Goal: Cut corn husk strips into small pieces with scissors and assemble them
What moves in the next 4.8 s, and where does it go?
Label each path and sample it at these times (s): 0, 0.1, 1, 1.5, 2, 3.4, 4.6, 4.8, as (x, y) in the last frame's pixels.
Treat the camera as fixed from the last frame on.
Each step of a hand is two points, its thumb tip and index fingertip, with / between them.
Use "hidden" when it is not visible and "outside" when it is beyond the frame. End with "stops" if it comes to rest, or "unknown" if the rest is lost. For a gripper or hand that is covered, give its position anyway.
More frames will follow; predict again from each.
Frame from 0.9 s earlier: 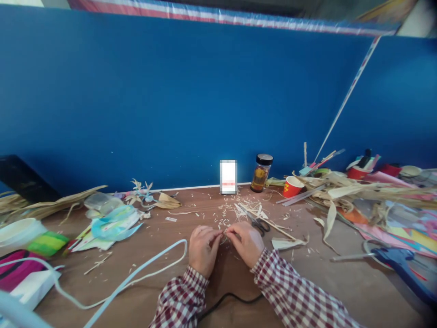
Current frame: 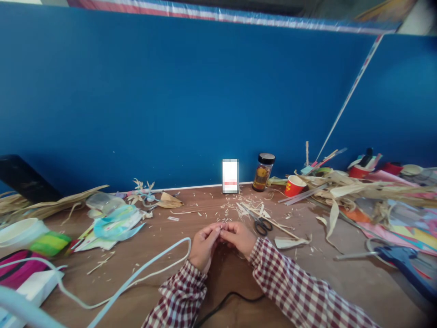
light blue ribbon: (114, 224) (114, 224) (114, 224) (114, 224) (114, 224) (120, 221) (228, 232) (230, 234)
left hand: (221, 228)/(224, 225) (221, 228)/(224, 226) (224, 230)/(226, 228) (223, 230)/(227, 233) (224, 232)/(221, 220) (205, 223)/(205, 223) (219, 227)/(220, 227) (221, 228)/(221, 228)
right hand: (219, 231)/(217, 237) (220, 233)/(219, 237) (225, 224)/(224, 227) (229, 217)/(229, 222) (224, 223)/(224, 226) (148, 208)/(147, 206) (242, 202)/(241, 191) (228, 229)/(230, 224)

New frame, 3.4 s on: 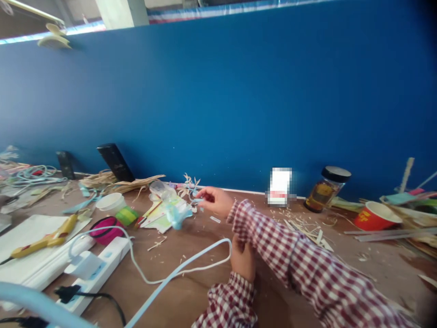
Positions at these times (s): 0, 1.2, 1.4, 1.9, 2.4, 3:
light blue ribbon: (178, 212) (293, 262) (294, 265) (299, 250) (310, 239) (286, 248)
left hand: (250, 234)/(250, 234) (272, 247)/(271, 245) (274, 249)/(272, 247) (277, 252)/(273, 251) (271, 245)/(266, 242) (269, 243)/(265, 241)
right hand: (199, 205)/(197, 202) (306, 225)/(304, 211) (285, 253)/(287, 248) (323, 221)/(317, 230) (360, 216)/(353, 222) (287, 248)/(284, 236)

